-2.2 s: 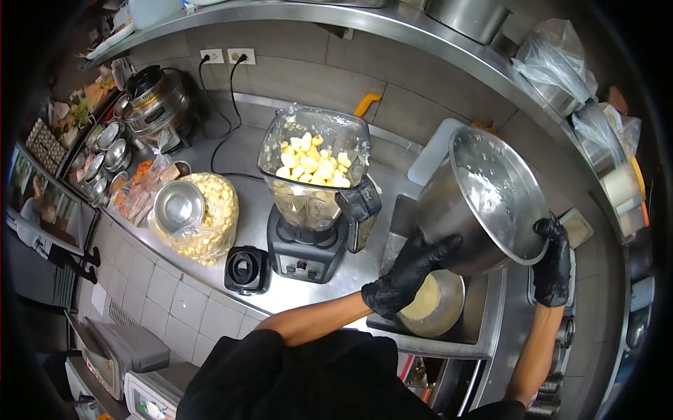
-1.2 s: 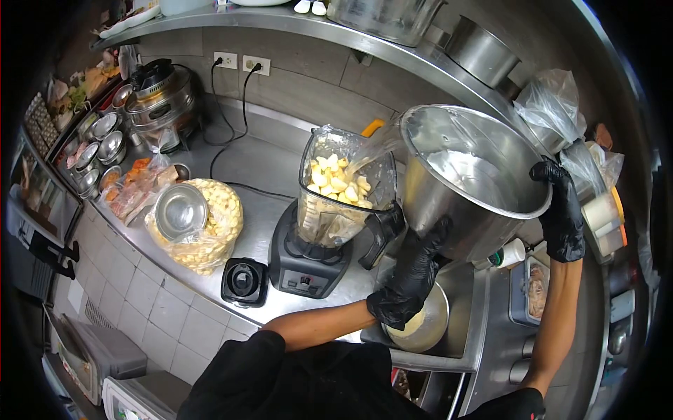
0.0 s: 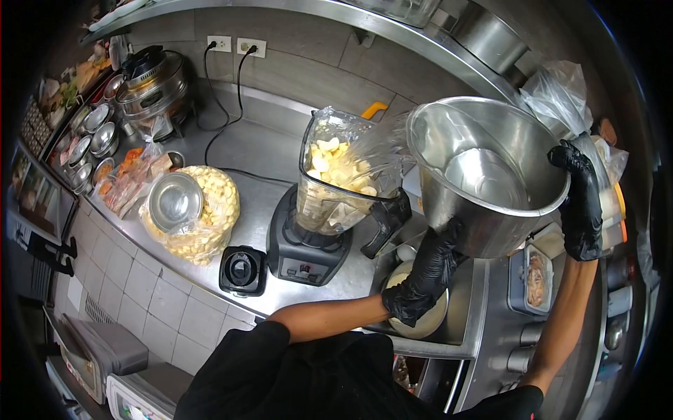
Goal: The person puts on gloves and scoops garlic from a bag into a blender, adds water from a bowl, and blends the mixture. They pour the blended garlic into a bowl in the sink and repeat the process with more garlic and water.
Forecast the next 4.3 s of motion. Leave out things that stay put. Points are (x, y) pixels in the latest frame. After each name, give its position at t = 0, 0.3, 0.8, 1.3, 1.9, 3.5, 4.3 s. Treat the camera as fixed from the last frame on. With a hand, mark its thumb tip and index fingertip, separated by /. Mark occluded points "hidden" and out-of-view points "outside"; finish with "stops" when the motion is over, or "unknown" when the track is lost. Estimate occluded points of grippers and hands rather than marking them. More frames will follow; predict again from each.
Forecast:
large steel pot: (484, 174) (484, 175) (480, 174) (466, 171) (452, 228) hidden (386, 258)
black blender lid: (243, 270) (243, 270) (243, 270) (243, 270) (243, 270) (227, 278) (372, 147)
left hand: (444, 224)/(456, 209) (450, 224)/(458, 209) (441, 225)/(461, 208) (434, 234)/(432, 214) (398, 238)/(394, 228) (243, 281)/(216, 253) (348, 175)/(424, 129)
right hand: (567, 155)/(556, 145) (567, 151)/(556, 142) (560, 141)/(549, 142) (542, 170)/(529, 160) (449, 245)/(451, 241) (383, 271)/(380, 270) (306, 276)/(321, 269)

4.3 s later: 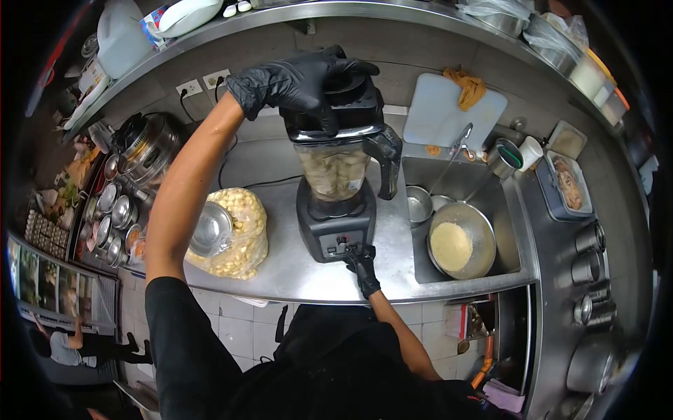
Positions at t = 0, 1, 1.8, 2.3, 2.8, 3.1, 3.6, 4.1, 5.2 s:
left hand: (326, 127)/(370, 67) (321, 126)/(322, 67) stops
right hand: (346, 250)/(358, 240) (353, 247)/(366, 241) (354, 250)/(363, 242) (354, 250)/(363, 242) (354, 250)/(362, 243) (354, 250)/(362, 243) (357, 250)/(364, 242) (355, 251)/(363, 242) (383, 246)/(391, 234)

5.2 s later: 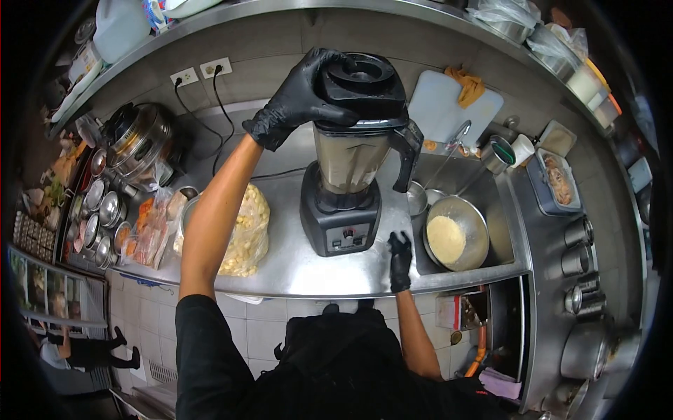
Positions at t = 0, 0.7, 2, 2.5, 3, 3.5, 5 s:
black blender lid: (360, 86) (333, 42) (288, 265) stops
clear blender jar: (351, 155) (353, 136) (517, 234) (515, 238) (499, 247) (504, 232) (387, 151)
left hand: (349, 114)/(349, 61) (310, 47)/(309, 33) (298, 276)/(272, 261) (319, 286)/(301, 287) (286, 316)/(274, 318) (282, 362)/(274, 364) (417, 212)/(413, 204)
right hand: (388, 239)/(395, 227) (390, 148)/(386, 132) (528, 230)/(527, 224) (517, 227)/(516, 222) (487, 233)/(486, 227) (482, 227)/(483, 216) (427, 174)/(429, 160)

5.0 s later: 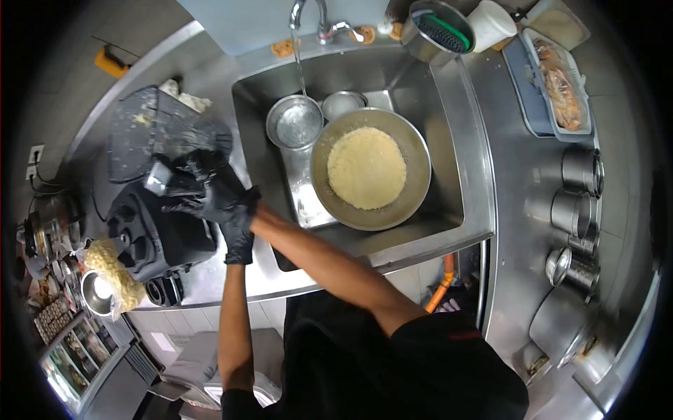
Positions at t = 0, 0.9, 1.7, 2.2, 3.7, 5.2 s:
clear blender jar: (166, 136) (164, 153) stops
left hand: (246, 200)/(240, 187) (252, 186)/(240, 169) (253, 186)/(239, 168) unknown
right hand: (186, 189)/(188, 153) (364, 147)/(360, 145) (366, 166)/(365, 167) (335, 185)/(337, 172) (362, 153)/(364, 149) (342, 191)/(330, 173)

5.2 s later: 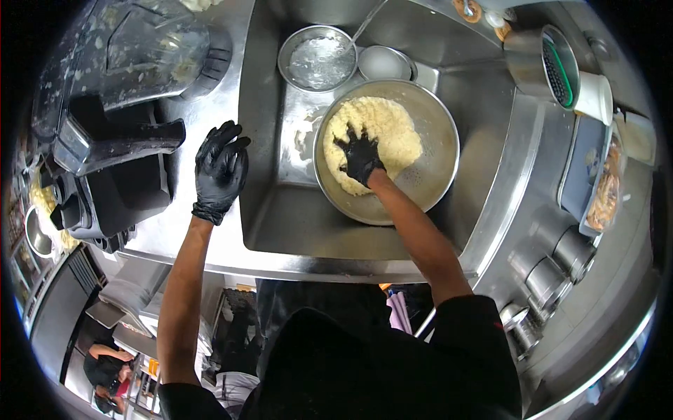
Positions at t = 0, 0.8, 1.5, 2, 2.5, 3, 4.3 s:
clear blender jar: (124, 68) (124, 68) (124, 68) (124, 68) (124, 68) (124, 68) (138, 30)
left hand: (239, 150)/(248, 138) (240, 151)/(248, 140) (239, 151)/(248, 139) (240, 151)/(249, 139) (239, 150)/(249, 138) (239, 150)/(247, 139) (127, 270)/(115, 269)
right hand: (344, 163)/(339, 136) (369, 147)/(367, 132) (371, 117)/(385, 105) (380, 140)/(386, 129) (366, 147)/(372, 136) (369, 166)/(376, 151) (160, 141)/(145, 96)

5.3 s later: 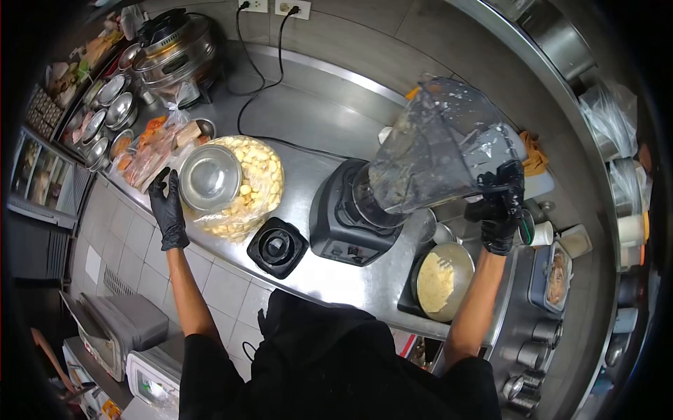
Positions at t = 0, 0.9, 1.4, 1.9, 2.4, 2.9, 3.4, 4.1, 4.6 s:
clear blender jar: (442, 152) (414, 173) stops
small steel scooping bowl: (210, 177) (210, 178) (242, 159) (230, 176) (246, 184) (262, 176) (265, 144) (489, 130) (487, 113)
plastic bag of peeled garlic: (236, 189) (236, 189) (219, 190) (224, 187) (236, 182) (206, 186) (220, 183) stops
left hand: (173, 172)/(169, 168) (187, 163)/(183, 161) (190, 182)/(188, 167) (181, 204)/(160, 189) (209, 201)/(190, 180) (219, 188)/(205, 148) (248, 151)/(244, 108) (506, 159)/(494, 90) (350, 131)/(363, 118)
right hand: (506, 190)/(510, 163) (471, 252)/(481, 236) (251, 160)/(253, 138) (242, 191)/(230, 156) (239, 201)/(242, 192) (257, 194)/(254, 193) (246, 170)/(243, 169) (501, 154)/(513, 136) (502, 168)/(537, 117)

